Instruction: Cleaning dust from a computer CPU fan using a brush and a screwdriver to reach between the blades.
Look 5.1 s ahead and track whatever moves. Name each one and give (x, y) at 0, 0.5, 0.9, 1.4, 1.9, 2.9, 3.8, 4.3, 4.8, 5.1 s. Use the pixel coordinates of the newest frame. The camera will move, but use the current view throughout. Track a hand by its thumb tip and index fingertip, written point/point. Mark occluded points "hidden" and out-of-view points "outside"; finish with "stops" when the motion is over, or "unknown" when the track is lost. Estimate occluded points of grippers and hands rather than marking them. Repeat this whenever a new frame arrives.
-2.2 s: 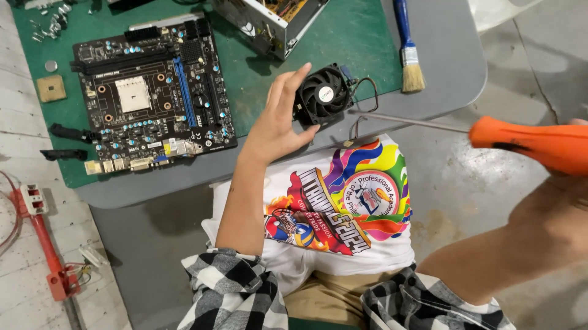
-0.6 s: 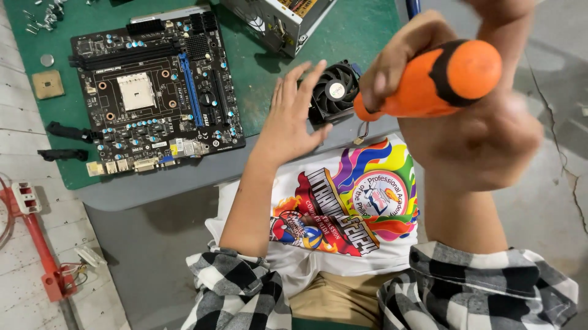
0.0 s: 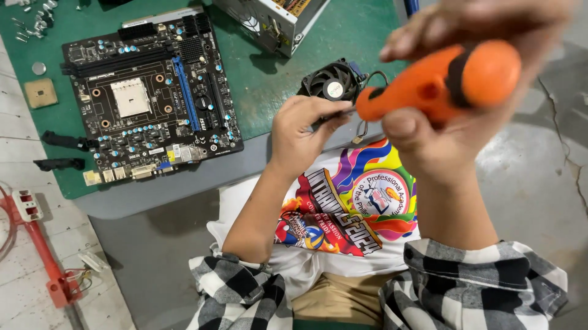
orange-handled screwdriver: (409, 92) (400, 75) (380, 69) (429, 87) (363, 60) (335, 56) (490, 32) (455, 42) (441, 78) (469, 66)
black CPU cooler fan: (333, 90) (337, 90) (328, 87) (337, 85) (328, 95) (327, 104) (331, 98) stops
left hand: (350, 118)/(349, 108) (328, 107)/(344, 108) (336, 114)/(335, 109) (345, 110)/(338, 110) (317, 109)/(324, 106) (321, 111)/(319, 103) (321, 138)/(315, 82) (345, 125)/(350, 107) stops
right hand: (401, 114)/(487, 19) (400, 102)/(444, 21) (334, 119)/(353, 70) (340, 104)/(361, 93) (328, 104)/(322, 84) (322, 99)/(327, 92) (440, 55)/(456, 35) (400, 78)/(404, 72) (390, 106)/(379, 109) (467, 84)/(432, 53)

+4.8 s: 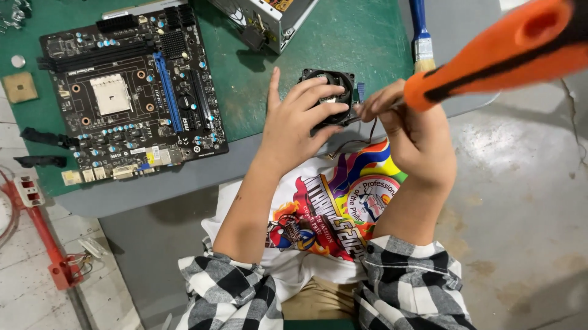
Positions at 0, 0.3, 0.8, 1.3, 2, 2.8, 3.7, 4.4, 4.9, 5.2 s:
orange-handled screwdriver: (446, 82) (477, 72) (489, 88) (482, 92) (458, 97) (420, 161) (449, 159) (464, 101) (454, 137) (459, 137)
black CPU cooler fan: (328, 96) (329, 95) (330, 95) (329, 96) (331, 95) (331, 99) (332, 98) (334, 105) (335, 112) (335, 112)
left hand: (342, 126)/(344, 112) (341, 126)/(345, 110) (355, 129)/(357, 104) (359, 116)/(364, 116) (342, 126)/(347, 87) (344, 130)/(351, 89) (342, 129)/(351, 86) (393, 127)/(403, 118) (409, 145)/(413, 114) (427, 130)/(397, 133)
right hand: (387, 111)/(376, 113) (472, 94)/(437, 54) (479, 113)/(447, 65) outside outside outside/(548, 176) (507, 188)/(479, 103) outside outside/(467, 108) (436, 134)/outside

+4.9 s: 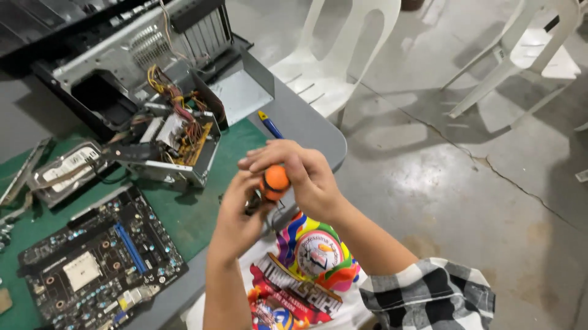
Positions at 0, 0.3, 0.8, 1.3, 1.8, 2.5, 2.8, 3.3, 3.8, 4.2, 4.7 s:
orange-handled screwdriver: (274, 183) (282, 182) (273, 183) (256, 190) (260, 192) (255, 175) (257, 173) (259, 182) (257, 183) (272, 170) (260, 169)
left hand: (276, 199)/(267, 183) (281, 187)/(267, 196) (262, 201)/(269, 179) (278, 201)/(260, 170) (273, 194)/(263, 187) (266, 192)/(250, 180) (257, 197)/(256, 185) (261, 197)/(265, 181) (260, 198)/(264, 172) (285, 191)/(267, 163) (277, 187)/(258, 172)
right hand: (292, 156)/(253, 171) (256, 186)/(283, 137) (270, 199)/(257, 172) (260, 197)/(246, 172) (247, 213)/(243, 179) (250, 195)/(258, 146) (259, 198)/(248, 146) (274, 182)/(241, 158) (262, 181)/(246, 165) (264, 176)/(277, 144) (266, 172)/(281, 135)

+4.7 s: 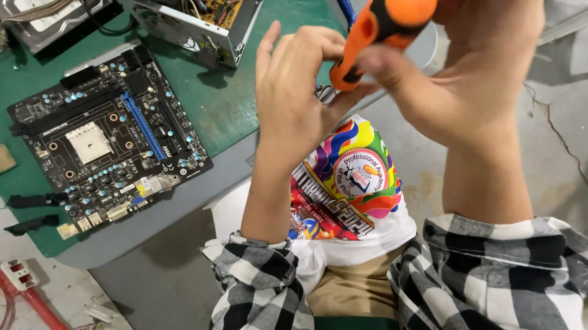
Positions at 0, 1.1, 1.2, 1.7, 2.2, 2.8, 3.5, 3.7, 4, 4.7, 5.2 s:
orange-handled screwdriver: (360, 50) (378, 38) (379, 38) (378, 59) (386, 39) (325, 98) (368, 82) (352, 104) (372, 98) (325, 105) (335, 83)
left hand: (376, 88)/(348, 57) (363, 78)/(358, 39) (362, 79)/(362, 41) (377, 96)/(364, 55) (351, 78)/(365, 50) (330, 123)/(319, 89) (349, 96)/(336, 78) (339, 95)/(342, 71) (329, 129)/(348, 70) (336, 109)/(312, 62) (329, 109)/(306, 76)
right hand: (375, 57)/outside (391, 51)/outside (406, 57)/outside (396, 86)/outside (449, 38)/outside (345, 123)/outside (365, 92)/outside (342, 89)/outside (356, 105)/(407, 21) (375, 107)/(370, 83) (380, 86)/(367, 42)

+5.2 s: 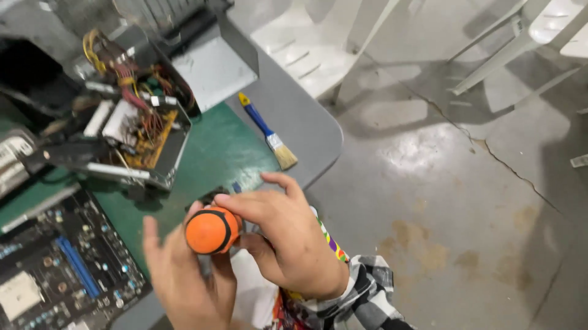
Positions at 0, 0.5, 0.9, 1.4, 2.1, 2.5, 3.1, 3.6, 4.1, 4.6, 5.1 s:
orange-handled screwdriver: (216, 229) (220, 236) (248, 236) (271, 211) (246, 195) (281, 179) (278, 166) (274, 168) (285, 155) (249, 143) (183, 162)
black CPU cooler fan: (216, 200) (216, 200) (216, 200) (216, 200) (216, 200) (216, 200) (220, 210) (222, 210) (225, 213) (217, 216) (223, 208)
left hand: (226, 242)/(200, 220) (243, 253)/(203, 211) (254, 257)/(231, 216) (249, 224)/(234, 194) (257, 210)/(236, 190) (243, 230)/(199, 186) (242, 228)/(209, 191) (245, 230)/(212, 192) (231, 199)/(233, 177) (217, 191)/(228, 181) (252, 222)/(223, 182)
right hand: (244, 234)/(225, 202) (247, 238)/(233, 203) (253, 267)/(252, 205) (272, 234)/(281, 183) (236, 216)/(262, 169) (290, 178)/(313, 131) (294, 168)/(313, 144) (290, 169)/(310, 146) (293, 163)/(330, 122) (257, 141)/(288, 100) (190, 121)/(180, 114)

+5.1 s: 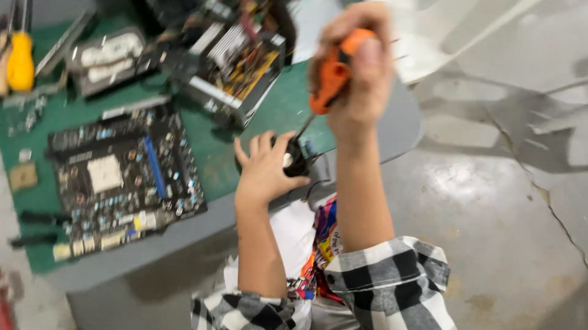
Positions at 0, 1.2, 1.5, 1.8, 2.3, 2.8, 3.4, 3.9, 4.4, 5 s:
orange-handled screwdriver: (329, 87) (289, 102) (303, 89) (303, 89) (309, 107) (285, 138) (295, 159) (334, 131) (321, 127) (310, 123)
black CPU cooler fan: (289, 158) (298, 172) stops
left hand: (309, 181)/(294, 135) (287, 124)/(282, 93) (308, 120)/(296, 96) (299, 124)/(294, 98) (307, 129)/(291, 103) (315, 135)/(283, 112) (320, 151)/(301, 119) (323, 153)/(314, 123) (316, 139)/(311, 113) (310, 143)/(297, 122)
right hand: (368, 44)/(341, 40) (291, 39)/(258, 85) (284, 76)/(300, 23) (301, 98)/(292, 34) (307, 123)/(328, 68) (292, 163)/(314, 130) (290, 198)/(317, 148) (324, 152)/(376, 97) (298, 158)/(345, 63) (301, 142)/(315, 76)

